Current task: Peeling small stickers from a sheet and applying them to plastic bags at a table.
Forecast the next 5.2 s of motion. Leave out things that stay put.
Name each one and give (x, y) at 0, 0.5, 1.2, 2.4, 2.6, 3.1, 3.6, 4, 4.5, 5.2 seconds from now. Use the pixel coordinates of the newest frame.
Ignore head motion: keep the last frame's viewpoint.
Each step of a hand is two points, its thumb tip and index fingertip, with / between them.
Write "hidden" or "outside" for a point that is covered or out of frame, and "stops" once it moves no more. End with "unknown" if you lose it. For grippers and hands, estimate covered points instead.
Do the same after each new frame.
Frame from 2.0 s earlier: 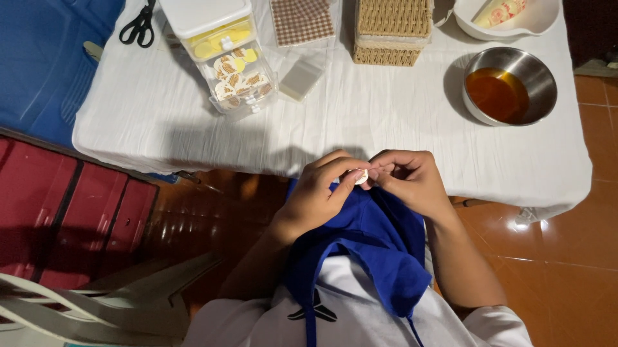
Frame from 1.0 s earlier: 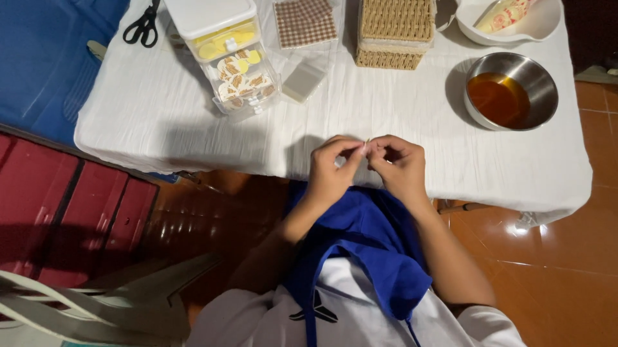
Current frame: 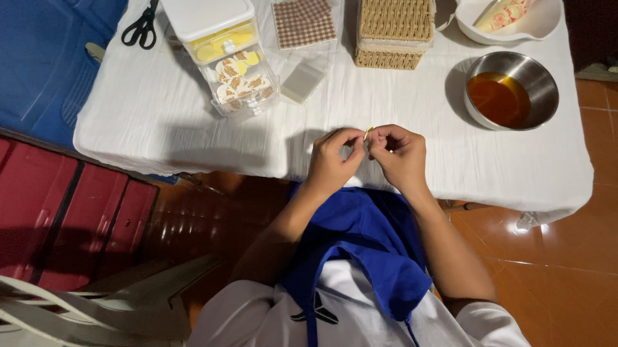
round white printed sticker: (365, 137) (359, 131) (365, 145) (365, 120) (361, 125) stops
round yellow sticker backing: (369, 131) (369, 126) (354, 121) (363, 155) (364, 155) (363, 153) (361, 153) (359, 153) (357, 153) hidden
left hand: (359, 138)/(364, 136) (352, 132)/(354, 136) (361, 140)/(357, 125) (356, 158)/(360, 152) (356, 159)/(360, 153) (357, 153)/(358, 150) (358, 152)/(362, 151) (358, 152)/(361, 152) (355, 151)/(356, 151) (191, 42)/(203, 41)
right hand: (372, 140)/(367, 138) (377, 129)/(375, 128) (370, 143)/(370, 134) (370, 123)/(371, 116) (367, 127)/(370, 117) (369, 125)/(376, 114) (375, 121)/(376, 115) (375, 144)/(361, 124) (365, 148)/(359, 123) (359, 153)/(359, 123)

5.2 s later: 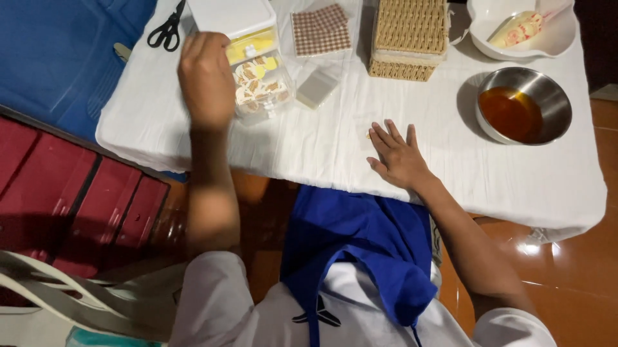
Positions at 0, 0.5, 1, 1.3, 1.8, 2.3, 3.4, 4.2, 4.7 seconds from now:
round white printed sticker: (369, 134) (351, 147) (330, 163) (324, 153) hidden hidden hidden hidden hidden
small clear plastic bag: (367, 128) (349, 142) (326, 159) (322, 149) hidden hidden hidden hidden hidden
small clear plastic bag: hidden hidden hidden hidden hidden hidden (322, 86) (358, 151) (360, 162)
left hand: (217, 44)/(228, 43) (227, 66)/(238, 51) (326, 161)/(340, 188) (320, 156)/(325, 171) (268, 122)/(268, 129) (282, 132)/(265, 115) (319, 151)/(324, 148) (353, 156)/(351, 136) (358, 155)/(359, 148)
right hand: (369, 159)/(370, 130) (350, 201)/(358, 148) (335, 166)/(329, 164) (335, 151)/(329, 150) (340, 145)/(335, 136) (308, 116)/(312, 94) (329, 83)/(325, 77) (369, 148)/(375, 128) (365, 167)/(378, 137)

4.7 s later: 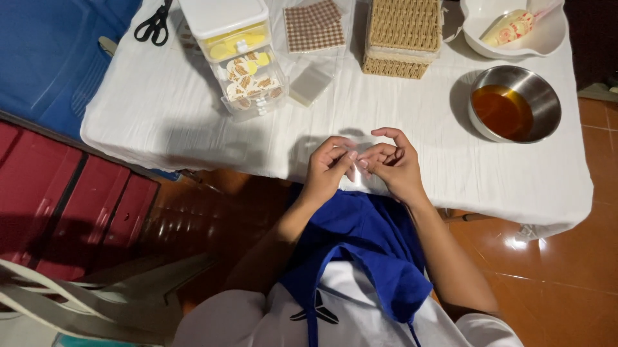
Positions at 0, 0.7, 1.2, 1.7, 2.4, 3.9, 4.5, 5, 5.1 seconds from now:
small clear plastic bag: (355, 159) (357, 158) (358, 148) (368, 143) (368, 143) (379, 151) stops
left hand: (354, 153)/(355, 145) (343, 147)/(345, 143) (248, 79)/(255, 71) (264, 83)/(260, 77) (261, 79)/(261, 79) (376, 167)/(380, 165) (378, 168)/(383, 167) (380, 170)/(388, 165) (379, 173)/(388, 169)
right hand: (361, 164)/(373, 134) (370, 154)/(372, 147) (371, 145)/(372, 141) (369, 139)/(374, 131) (370, 141)/(375, 133) (382, 169)/(383, 174) (384, 173)/(385, 177) (389, 172)/(394, 174) (389, 172)/(393, 174)

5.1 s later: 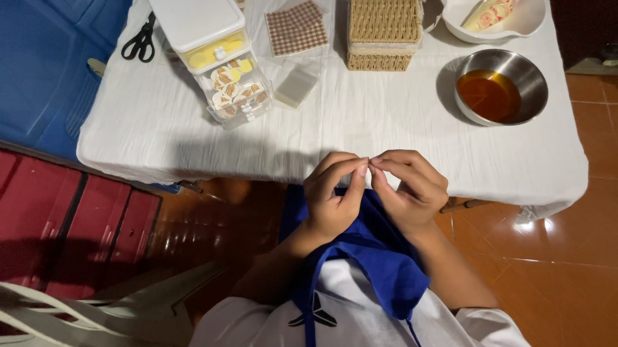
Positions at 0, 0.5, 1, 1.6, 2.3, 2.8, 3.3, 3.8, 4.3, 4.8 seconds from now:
round white printed sticker: (369, 164) (364, 169) (360, 174) (364, 178) (366, 178) (367, 178) (368, 179) (371, 177) (375, 166) (370, 161)
left hand: (361, 164)/(369, 160) (358, 163)/(363, 163) (364, 172)/(373, 163) (368, 174)/(379, 166) (369, 174)/(380, 166) (370, 175)/(382, 167) (371, 176)/(383, 167) (370, 173)/(380, 167) (372, 167)/(376, 159) (362, 161)/(366, 158)
right hand: (372, 162)/(376, 164) (366, 166)/(368, 172) (372, 176)/(370, 176) (372, 180)/(371, 179) (374, 181)/(373, 180) (371, 183)/(371, 178) (371, 183)/(370, 178) (372, 181)/(372, 177) (375, 164)/(377, 164) (378, 162)/(376, 167)

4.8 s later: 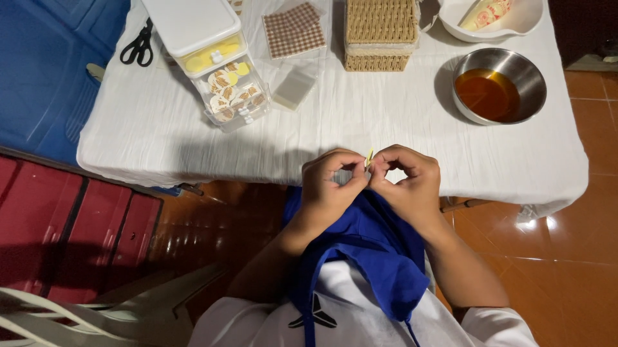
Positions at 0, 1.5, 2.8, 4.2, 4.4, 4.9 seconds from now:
round white printed sticker: (367, 162) (365, 167) (358, 136) stops
round yellow sticker backing: (371, 155) (357, 130) (312, 133) stops
left hand: (360, 161)/(364, 158) (364, 163)/(358, 131) (368, 176)/(353, 148) (371, 176)/(355, 147) (369, 175)/(354, 147) (354, 149)/(349, 146)
right hand: (376, 163)/(373, 168) (366, 166)/(369, 153) (365, 135)/(369, 124) (370, 155)/(362, 132) (373, 136)/(377, 124) (362, 142)/(367, 140)

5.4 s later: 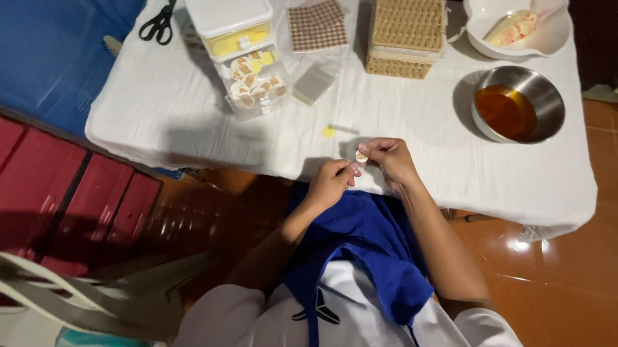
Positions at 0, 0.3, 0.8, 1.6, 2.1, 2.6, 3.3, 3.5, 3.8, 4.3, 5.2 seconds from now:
small clear plastic bag: (359, 150) (311, 140) hidden hidden hidden hidden hidden hidden hidden hidden hidden
round white printed sticker: (361, 155) (311, 139) hidden hidden hidden hidden hidden hidden hidden hidden hidden
round yellow sticker backing: (328, 132) (328, 132) (328, 132) (318, 134) (312, 136) hidden hidden hidden hidden hidden hidden
small clear plastic bag: hidden hidden hidden hidden hidden hidden hidden (315, 80) (317, 80) (317, 81) (352, 114)
left hand: (355, 164)/(358, 177) (309, 154)/(315, 159) (256, 106)/(264, 108) (264, 122)/(264, 120) (307, 135)/(307, 131) (208, 33)/(216, 34) (215, 48)/(206, 39) (223, 48)/(213, 39) (247, 49)/(239, 34) (238, 48)/(235, 51) (243, 52)/(237, 54)
right hand: (357, 146)/(361, 150) (355, 131)/(357, 127) (344, 141)/(345, 130) (321, 150)/(318, 147) (312, 140)/(311, 124) (338, 128)/(327, 121) (307, 108)/(309, 86) (310, 100)/(315, 103) (312, 101)/(314, 103) (328, 86)/(323, 82) (368, 129)/(365, 126)

